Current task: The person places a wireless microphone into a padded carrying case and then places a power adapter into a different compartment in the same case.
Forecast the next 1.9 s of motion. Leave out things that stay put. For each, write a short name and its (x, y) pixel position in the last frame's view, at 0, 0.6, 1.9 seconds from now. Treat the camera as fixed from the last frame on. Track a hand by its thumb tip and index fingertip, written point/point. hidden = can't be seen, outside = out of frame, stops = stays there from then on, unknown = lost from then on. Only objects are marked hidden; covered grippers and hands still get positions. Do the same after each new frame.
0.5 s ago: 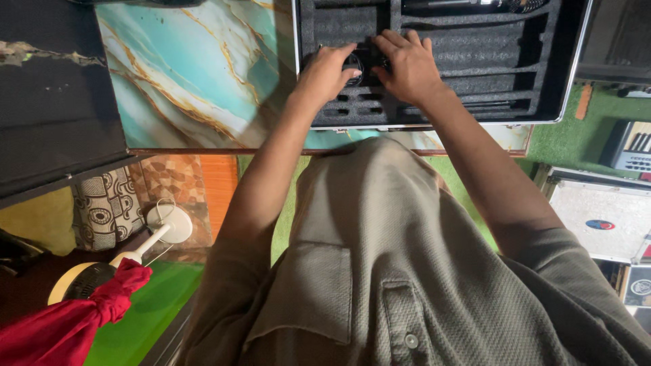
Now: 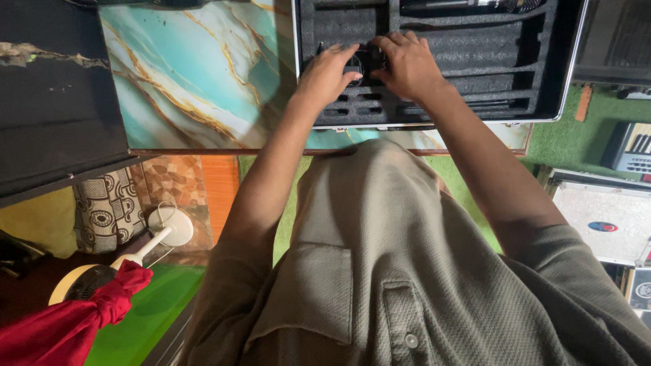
black power adapter: (365, 62) (364, 60) (444, 120)
left hand: (358, 75)/(354, 41) (358, 73)/(348, 35) (441, 99)/outside
right hand: (377, 76)/(375, 40) (377, 78)/(377, 31) (629, 81)/outside

